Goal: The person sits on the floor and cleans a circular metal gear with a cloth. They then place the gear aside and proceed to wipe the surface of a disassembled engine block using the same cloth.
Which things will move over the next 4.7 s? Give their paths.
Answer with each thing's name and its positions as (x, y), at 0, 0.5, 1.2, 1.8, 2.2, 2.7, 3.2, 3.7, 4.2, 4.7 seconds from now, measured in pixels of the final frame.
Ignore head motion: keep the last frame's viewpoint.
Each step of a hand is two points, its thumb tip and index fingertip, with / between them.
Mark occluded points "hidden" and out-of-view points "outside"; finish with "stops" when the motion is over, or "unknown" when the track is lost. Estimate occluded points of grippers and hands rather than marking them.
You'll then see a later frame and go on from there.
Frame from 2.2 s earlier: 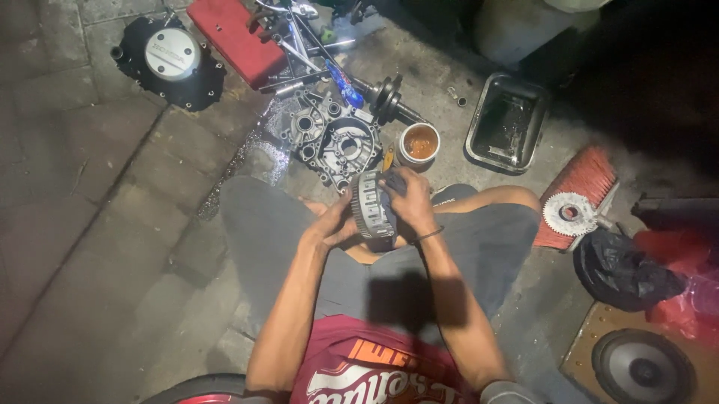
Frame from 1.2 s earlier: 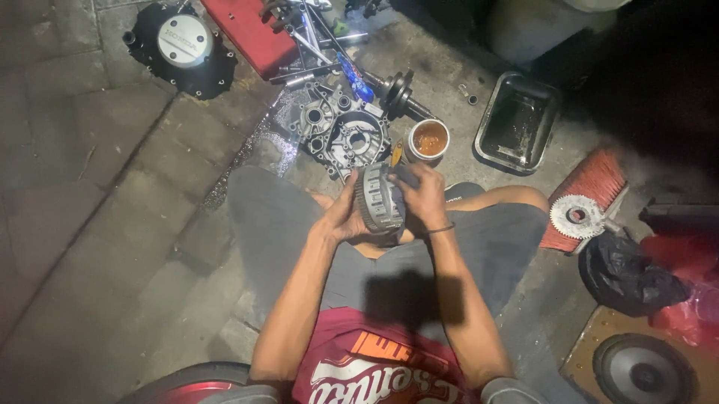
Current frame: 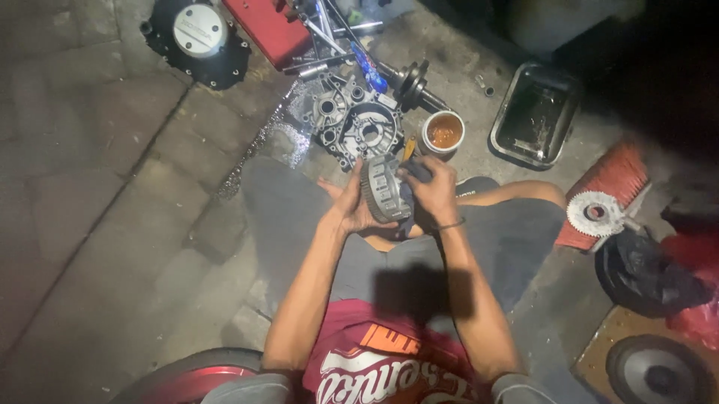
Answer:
left hand: (355, 155)/(389, 174) (360, 157)/(394, 180) (358, 157)/(390, 180) (365, 158)/(395, 182) (366, 159)/(394, 179) (367, 159)/(394, 180) (366, 160)/(392, 182) (366, 158)/(394, 174) (343, 156)/(385, 164) (361, 165)/(398, 188)

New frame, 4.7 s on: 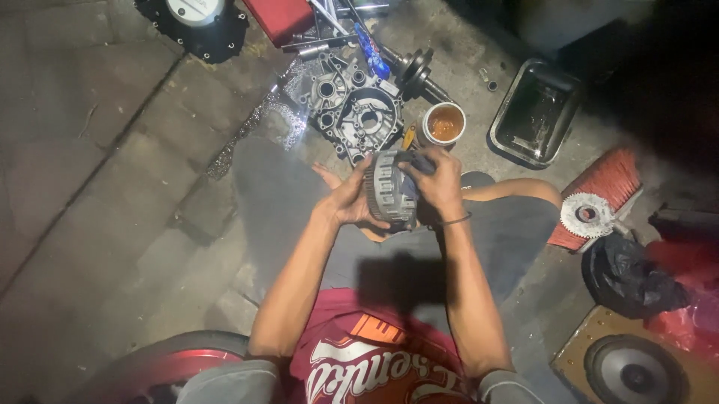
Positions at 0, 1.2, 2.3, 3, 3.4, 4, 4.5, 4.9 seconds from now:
round metal clutch basket gear: (391, 187) (391, 187) (387, 187) (384, 184) (382, 185) (361, 169) (372, 166) (442, 159)
dark blue-grey cloth: (416, 167) (414, 167) (407, 169) (411, 172) (410, 173) (412, 176) (418, 191) (418, 191)
left hand: (364, 152)/(399, 177) (362, 158)/(378, 168) (363, 151)/(392, 170) (358, 144)/(392, 167) (353, 147)/(385, 167) (329, 139)/(369, 145) (339, 141)/(372, 139) (419, 138)/(442, 139)
right hand: (400, 167)/(413, 156) (408, 167)/(407, 160) (397, 167)/(411, 152) (403, 165)/(408, 158) (400, 165)/(411, 159) (426, 156)/(427, 155) (412, 164)/(410, 160) (471, 188)/(458, 206)

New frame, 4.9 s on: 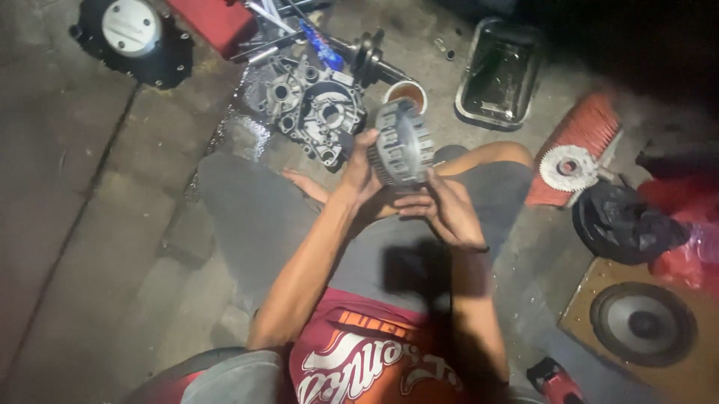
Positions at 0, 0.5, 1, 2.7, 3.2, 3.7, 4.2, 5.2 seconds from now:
round metal clutch basket gear: (402, 144) (560, 174) (583, 183) (576, 196) (572, 194) (565, 196) (561, 205) (537, 195)
left hand: (372, 127)/(400, 124) (530, 150)/(540, 151) (583, 168)/(544, 169) (490, 210)/(571, 175) (550, 194)/(546, 177) (541, 209)/(530, 186) (546, 211)/(525, 193) (532, 207)/(498, 188)
right hand: (432, 169)/(424, 189) (521, 221)/(533, 212) (567, 215)/(561, 220) (577, 228)/(580, 218) (621, 221)/(577, 212) (578, 208)/(590, 198) (577, 219)/(583, 209) (554, 208)/(558, 206)

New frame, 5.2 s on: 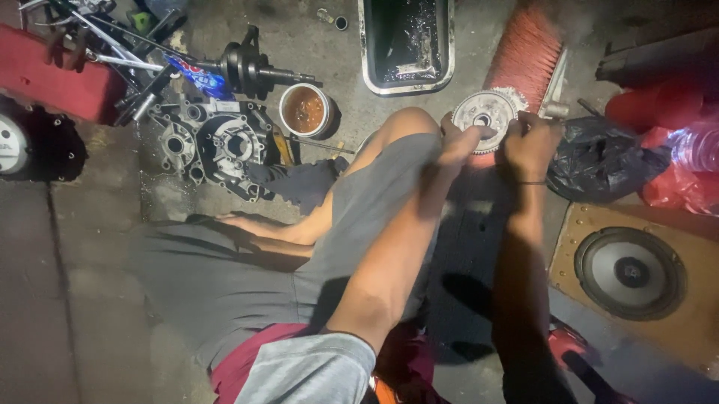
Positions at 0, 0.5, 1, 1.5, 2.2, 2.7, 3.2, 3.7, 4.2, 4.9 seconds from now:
round metal clutch basket gear: (483, 121) (480, 122) (478, 117) (474, 117) (465, 107) (456, 97) stops
dark blue-grey cloth: (303, 184) (303, 184) (303, 184) (303, 184) (303, 184) (303, 184) (260, 166) (264, 165) (280, 168) (280, 168)
silver engine crankcase half: (215, 146) (215, 146) (215, 146) (215, 146) (215, 146) (215, 146) (215, 146) (215, 146) (211, 124) (207, 117)
left hand: (487, 132)/(448, 116) (491, 135)/(440, 120) (467, 138)/(453, 111) (491, 129)/(443, 121) (426, 82)/(427, 66) (253, 111)/(254, 97) (226, 153)/(233, 147) (247, 145)/(252, 138) (256, 149)/(261, 146) (255, 147)/(251, 155)
right hand: (514, 123)/(519, 117) (503, 121)/(517, 121) (496, 120)/(518, 117) (491, 122)/(517, 117) (439, 74)/(439, 67) (276, 110)/(279, 101) (264, 163)/(266, 153) (276, 143)/(275, 134) (265, 101)/(264, 93) (259, 94)/(262, 77)

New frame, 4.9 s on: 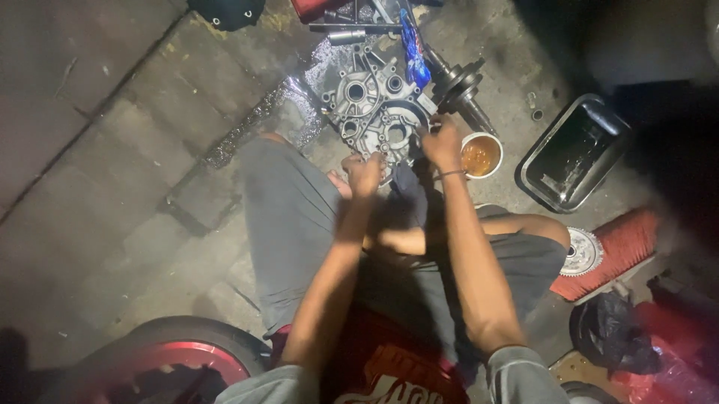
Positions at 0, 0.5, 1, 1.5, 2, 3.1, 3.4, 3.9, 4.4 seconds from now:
dark blue-grey cloth: (407, 195) (407, 195) (405, 200) (372, 217) stops
white cup of orange liquid: (480, 156) (480, 156) (480, 156) (480, 156) (480, 156) (480, 156) (469, 153) (464, 149) (472, 154)
yellow-handled tool: (429, 172) (429, 172) (429, 172) (429, 172) (430, 161) (419, 214) (446, 203) (435, 200) hidden
left hand: (377, 157)/(361, 157) (370, 160)/(354, 158) (374, 155)/(355, 153) (404, 198)/(390, 191) (400, 195)/(393, 182) (409, 191)/(407, 187) (431, 192)/(421, 179) (416, 170)/(414, 184) (422, 200)/(405, 216)
right hand: (422, 128)/(431, 119) (465, 120)/(469, 113) (404, 213)/(405, 214) (428, 175)/(434, 172) (422, 174)/(424, 164) (492, 163)/(472, 167) (483, 152)/(457, 160) (475, 154)/(438, 160) (480, 158)/(452, 157)

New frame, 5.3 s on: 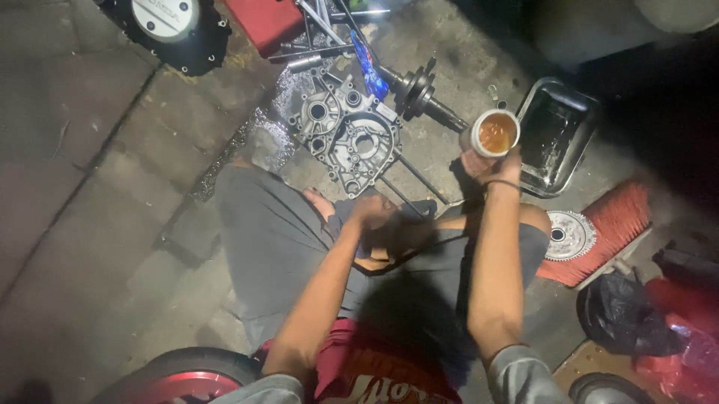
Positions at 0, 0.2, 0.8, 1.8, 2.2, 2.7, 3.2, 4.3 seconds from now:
white cup of orange liquid: (492, 135) (490, 102) (479, 68) stops
silver engine crankcase half: (348, 131) (348, 131) (348, 131) (346, 120) (344, 126) (358, 143) (395, 200) (370, 234)
left hand: (392, 205)/(387, 214) (391, 205)/(385, 210) (386, 197)/(385, 198) (349, 161)/(331, 160) (337, 154)/(322, 162) (333, 140)/(338, 151) (352, 150)/(349, 161) (331, 226)/(370, 205)
right hand: (517, 144)/(490, 146) (533, 108)/(503, 122) (447, 152)/(450, 147) (410, 166)/(423, 142) (416, 152)/(417, 156) (433, 153)/(430, 155) (444, 214)/(436, 209) (401, 182)/(400, 200)

